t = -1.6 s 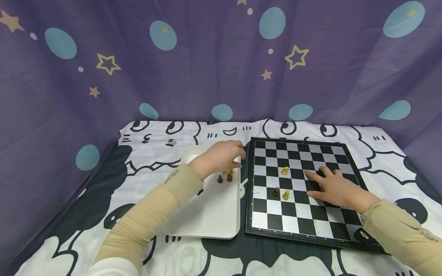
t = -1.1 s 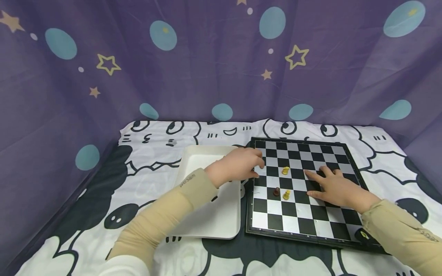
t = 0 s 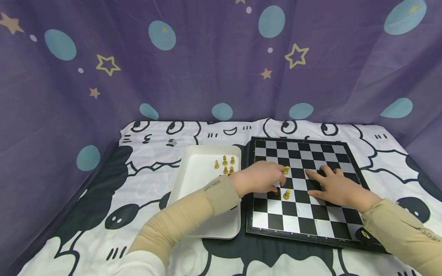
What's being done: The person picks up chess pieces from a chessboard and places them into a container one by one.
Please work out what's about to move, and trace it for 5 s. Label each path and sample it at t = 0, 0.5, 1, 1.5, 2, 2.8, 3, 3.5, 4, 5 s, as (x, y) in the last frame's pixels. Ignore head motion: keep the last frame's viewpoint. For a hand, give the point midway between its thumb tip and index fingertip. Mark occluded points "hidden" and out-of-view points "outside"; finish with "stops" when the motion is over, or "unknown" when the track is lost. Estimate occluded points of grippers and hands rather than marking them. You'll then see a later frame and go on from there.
dark brown chess piece: (276, 192) (277, 192) (277, 192) (278, 187) (272, 186) (250, 176) (242, 173) (226, 167) (218, 169) (219, 172)
left hand: (274, 191) (273, 192) (273, 192) (272, 190) (267, 189) (245, 179) (238, 175) (221, 168) (213, 170) (212, 173)

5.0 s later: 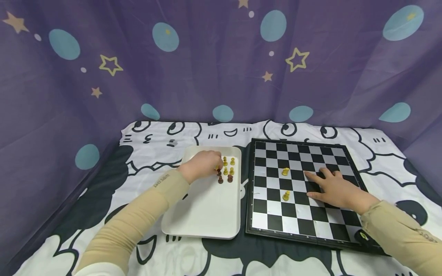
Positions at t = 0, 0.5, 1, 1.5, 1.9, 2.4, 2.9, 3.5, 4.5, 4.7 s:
left hand: (212, 173) (211, 173) (212, 172) (216, 166) (224, 166) (242, 168) (263, 168) (274, 169) (282, 170) (281, 171)

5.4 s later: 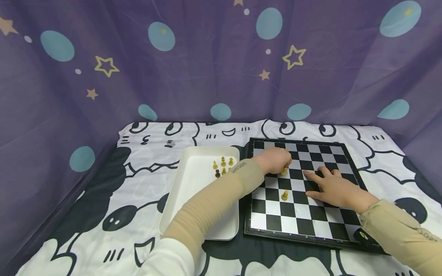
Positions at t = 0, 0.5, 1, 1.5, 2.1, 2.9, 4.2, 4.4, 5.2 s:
yellow chess piece: (285, 171) (285, 171) (285, 171) (285, 169) (282, 170) (269, 172) (228, 179) (227, 185) (226, 193)
left hand: (278, 169) (277, 170) (279, 170) (279, 169) (277, 171) (264, 172) (221, 179) (219, 185) (219, 193)

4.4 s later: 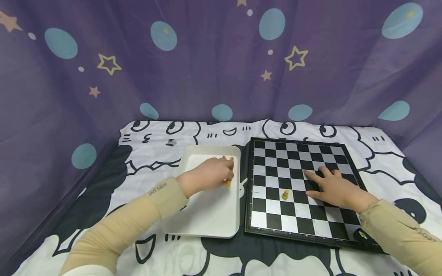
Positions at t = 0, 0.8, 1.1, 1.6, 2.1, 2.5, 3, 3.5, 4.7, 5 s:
left hand: (221, 184) (220, 191) (219, 191) (222, 192) (223, 187) (234, 185) (252, 185) (271, 188) (280, 193) (280, 192)

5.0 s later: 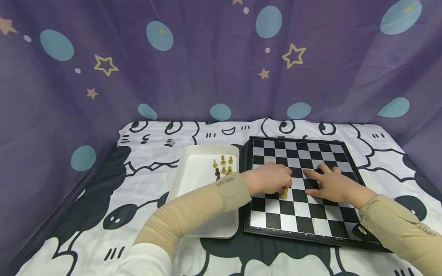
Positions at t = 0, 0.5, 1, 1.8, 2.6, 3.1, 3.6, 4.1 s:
yellow chess piece: (284, 193) (284, 193) (284, 193) (279, 187) (261, 183) (240, 178) (219, 180) hidden
left hand: (279, 192) (281, 192) (281, 193) (275, 189) (255, 185) (234, 179) (214, 180) unknown

